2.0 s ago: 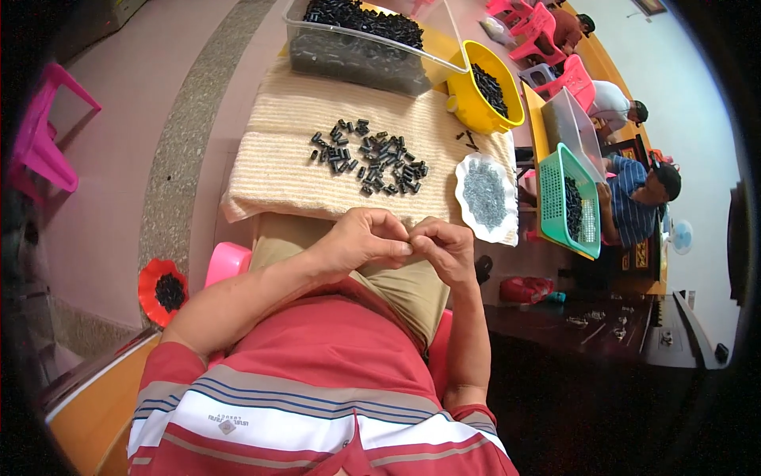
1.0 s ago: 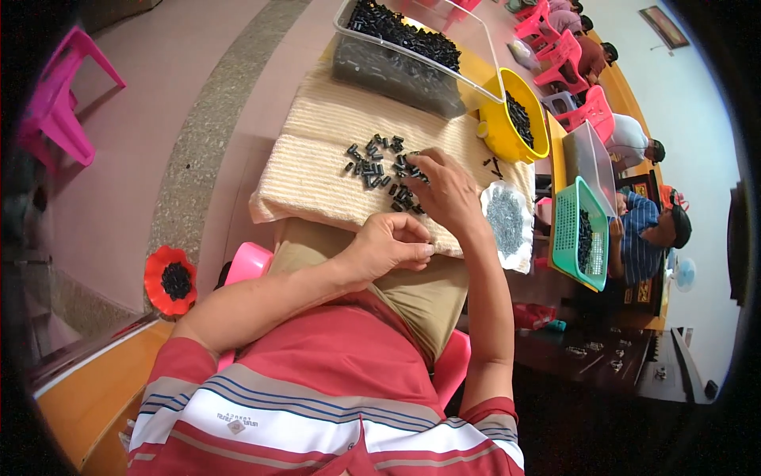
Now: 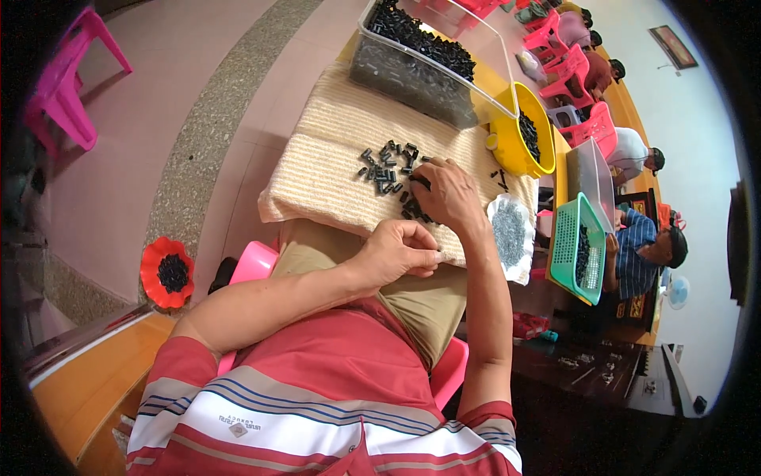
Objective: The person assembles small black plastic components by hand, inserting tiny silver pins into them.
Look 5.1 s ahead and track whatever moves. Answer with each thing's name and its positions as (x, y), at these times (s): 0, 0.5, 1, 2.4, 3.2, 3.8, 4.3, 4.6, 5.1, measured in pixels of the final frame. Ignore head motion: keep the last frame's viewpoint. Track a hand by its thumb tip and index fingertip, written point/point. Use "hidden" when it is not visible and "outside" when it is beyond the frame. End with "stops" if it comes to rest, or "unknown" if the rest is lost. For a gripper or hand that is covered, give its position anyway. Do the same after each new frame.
loose pile of black plastic components: (397, 177) (386, 167) (383, 167) (392, 174) (399, 181) (402, 184) stops
right hand: (420, 186)/(422, 176) (395, 193)/(397, 176) (401, 180)/(401, 172) (414, 182)/(414, 175) (409, 158)/(408, 142) (418, 162)/(422, 160) (431, 173)/(432, 161) (432, 174)/(431, 161) (419, 166)/(415, 155)

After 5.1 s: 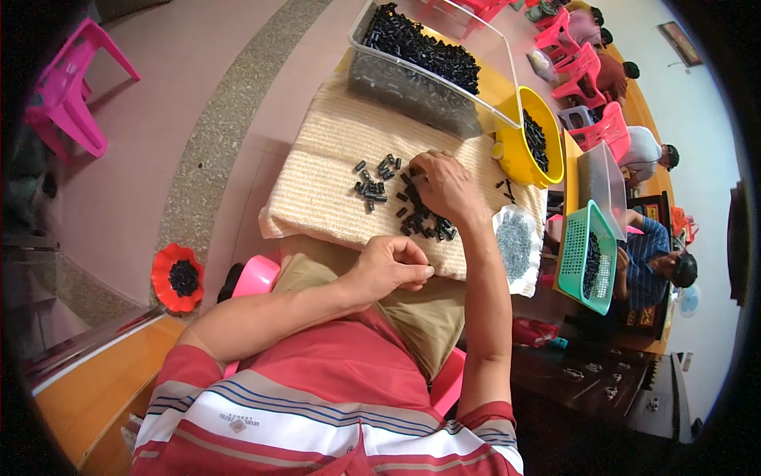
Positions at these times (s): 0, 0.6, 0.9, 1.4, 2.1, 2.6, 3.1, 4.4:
right hand: (421, 179)/(417, 167) (431, 184)/(425, 170) (448, 196)/(442, 177) (447, 193)/(438, 183) (448, 183)/(446, 173) (535, 197)/(540, 170) (554, 159)/(556, 151) (439, 107)/(426, 93)

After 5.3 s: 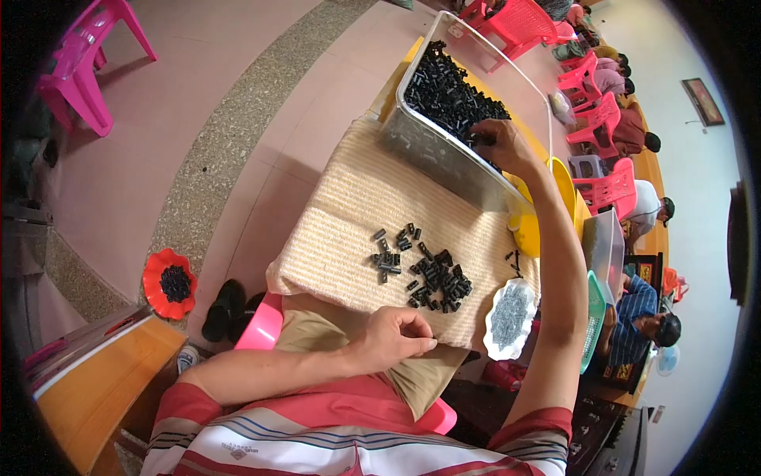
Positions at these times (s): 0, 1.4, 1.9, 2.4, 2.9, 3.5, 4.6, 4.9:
right hand: (476, 149)/(474, 135) (475, 159)/(467, 153) (473, 163)/(476, 160) (479, 162)/(470, 159) (489, 150)/(486, 145) (542, 164)/(538, 160) (478, 162)/(474, 162) (479, 164)/(475, 163)

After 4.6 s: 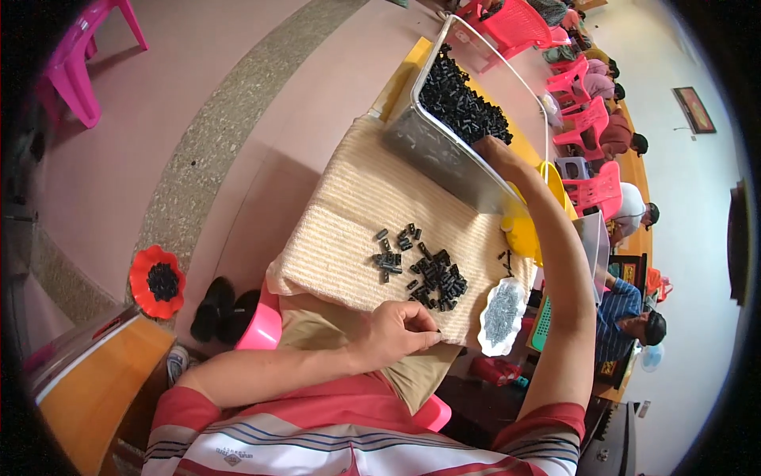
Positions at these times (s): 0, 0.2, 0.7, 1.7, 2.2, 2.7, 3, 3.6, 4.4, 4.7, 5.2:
small black plastic component: hidden hidden hidden (487, 129) (534, 149) (475, 287) (459, 309) (445, 326) (434, 332) stops
right hand: (472, 163)/(468, 163) (473, 165)/(468, 164) (470, 163)/(476, 162) (483, 126)/(489, 145) (537, 157)/(530, 146) (473, 293)/(477, 281) (460, 314)/(459, 306) (450, 328)/(448, 325) (437, 334)/(437, 330) (434, 338)/(436, 330) (438, 335)/(440, 323)

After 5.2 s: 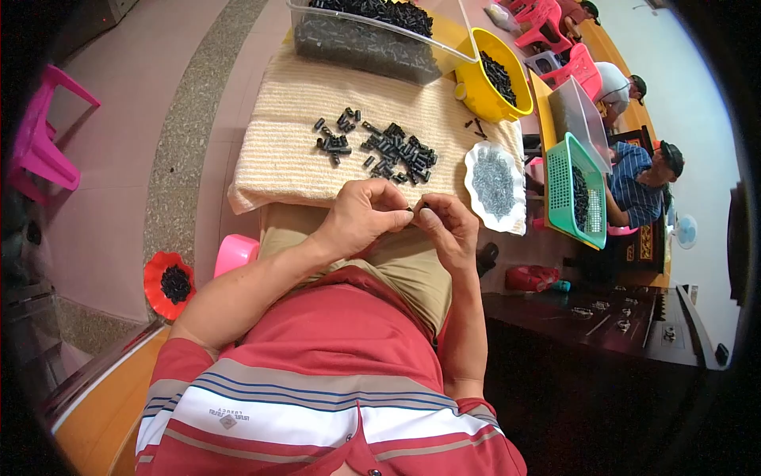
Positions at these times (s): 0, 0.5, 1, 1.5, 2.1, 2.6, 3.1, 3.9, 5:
small black plastic component: (419, 209) (417, 213) (413, 219) (407, 226) (407, 221) (409, 212) (407, 216) stops
right hand: (422, 213)/(419, 199) (419, 220)/(421, 210) (413, 228)/(414, 218) (410, 232)/(412, 225) (414, 223)/(410, 217) (412, 224)/(413, 208) (402, 227)/(411, 207) stops

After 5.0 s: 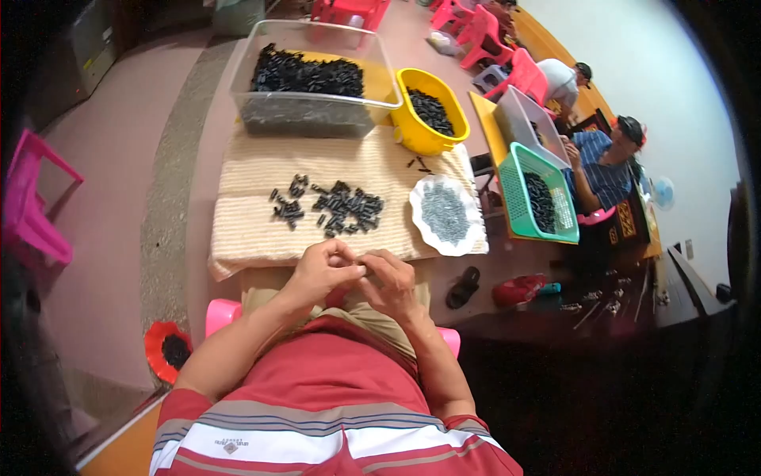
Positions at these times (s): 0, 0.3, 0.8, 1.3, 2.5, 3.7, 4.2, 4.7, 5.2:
left hand: (360, 268)/(354, 261) (362, 266)/(356, 262) (361, 264)/(360, 264) (366, 275)/(368, 277) (366, 278)/(365, 288) (364, 273)/(365, 280) stops
right hand: (362, 275)/(363, 257) (479, 206)/(487, 195) (405, 252)/(416, 232) (365, 285)/(369, 264) (363, 286)/(367, 267) (371, 277)/(378, 254) (457, 114)/(468, 105) (440, 125)/(445, 119) (426, 123)/(436, 124)

